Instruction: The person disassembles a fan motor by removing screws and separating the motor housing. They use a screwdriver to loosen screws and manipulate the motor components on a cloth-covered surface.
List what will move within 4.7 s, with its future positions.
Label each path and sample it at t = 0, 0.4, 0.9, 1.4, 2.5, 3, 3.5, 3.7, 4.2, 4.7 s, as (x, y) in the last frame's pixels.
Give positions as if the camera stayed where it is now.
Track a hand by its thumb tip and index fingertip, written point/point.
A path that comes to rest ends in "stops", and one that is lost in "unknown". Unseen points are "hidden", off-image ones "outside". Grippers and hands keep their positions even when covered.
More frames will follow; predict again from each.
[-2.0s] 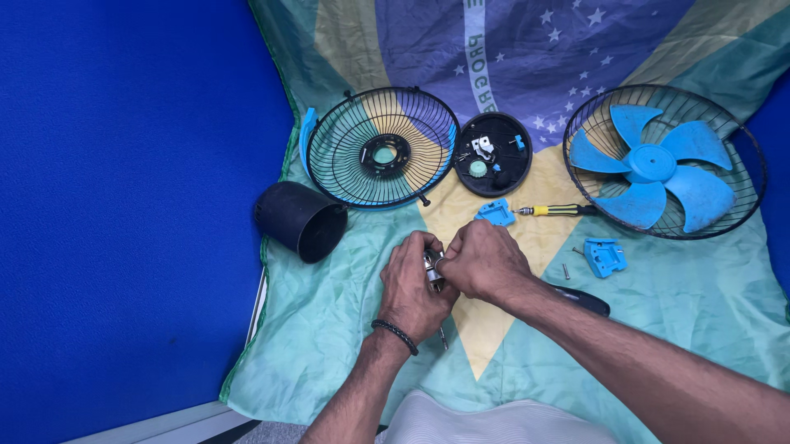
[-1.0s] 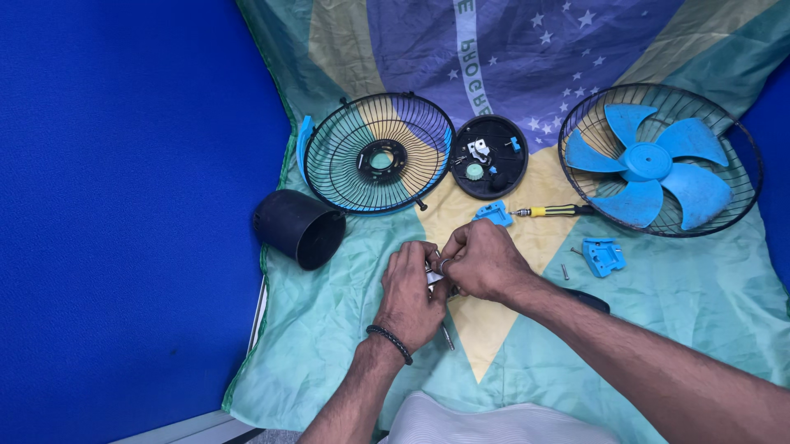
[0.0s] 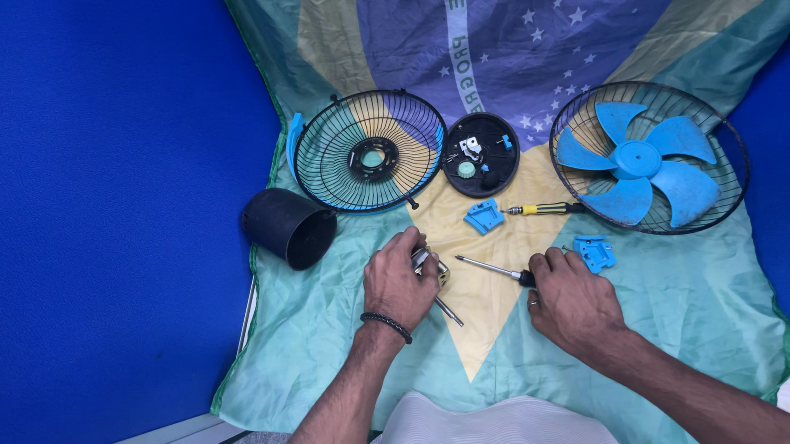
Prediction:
black-handled screwdriver: (525, 277) (527, 274) (499, 288) (509, 301) (503, 302) (501, 300) (501, 296) (507, 293) stops
right hand: (535, 301)/(539, 269) (540, 294)/(538, 269) (504, 303)/(506, 284) (513, 315)/(515, 297) (511, 322)/(515, 318) (510, 329)/(522, 323) (506, 310)/(519, 325) (514, 309)/(522, 316) (515, 318)/(522, 310) (514, 320)/(520, 305)

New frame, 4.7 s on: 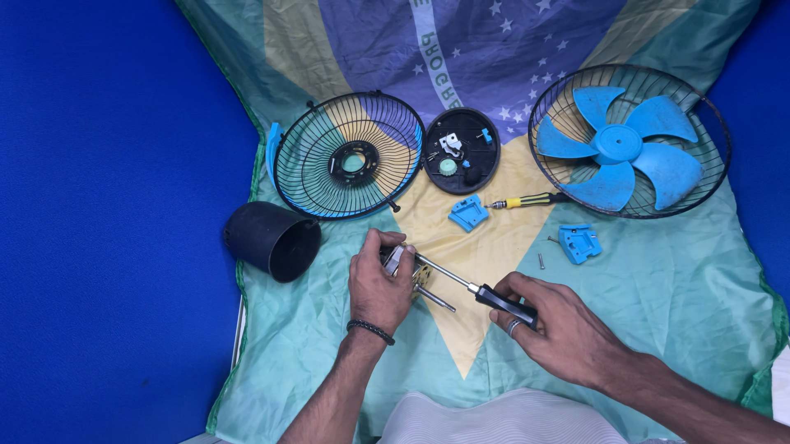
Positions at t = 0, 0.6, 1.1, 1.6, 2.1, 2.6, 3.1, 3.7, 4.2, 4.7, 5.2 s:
black-handled screwdriver: (485, 294) (479, 296) (478, 297) (474, 295) (472, 295) (473, 295) (472, 296) (473, 291) stops
left hand: (409, 251)/(397, 244) (410, 247)/(398, 242) (409, 259)/(400, 241) (405, 254)/(394, 245) (404, 252)/(394, 245) (404, 253)/(394, 244) (404, 251)/(395, 244) (403, 252)/(392, 244) (402, 249)/(392, 244) (392, 260)/(385, 243) (389, 257)/(384, 242)
right hand: (491, 317)/(497, 300) (486, 309)/(495, 316) (481, 317)/(495, 312) (481, 301)/(487, 322) (478, 298)/(479, 328) (478, 296)/(484, 326) (474, 295)/(482, 329) (481, 299)/(477, 312) (472, 285)/(474, 321) (473, 292)/(472, 310) (476, 290)/(471, 292)

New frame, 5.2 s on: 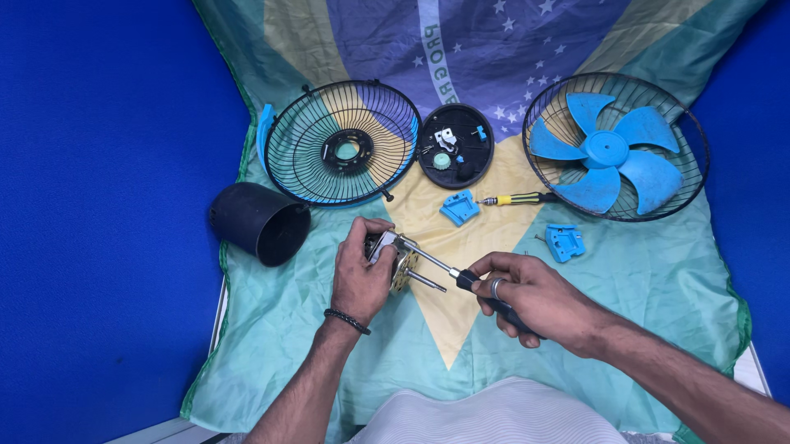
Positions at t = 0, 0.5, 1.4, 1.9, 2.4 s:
right hand: (475, 283)/(469, 285) (475, 288)/(469, 286) (477, 304)/(472, 270) (472, 290)/(482, 289) (478, 283)/(480, 293)

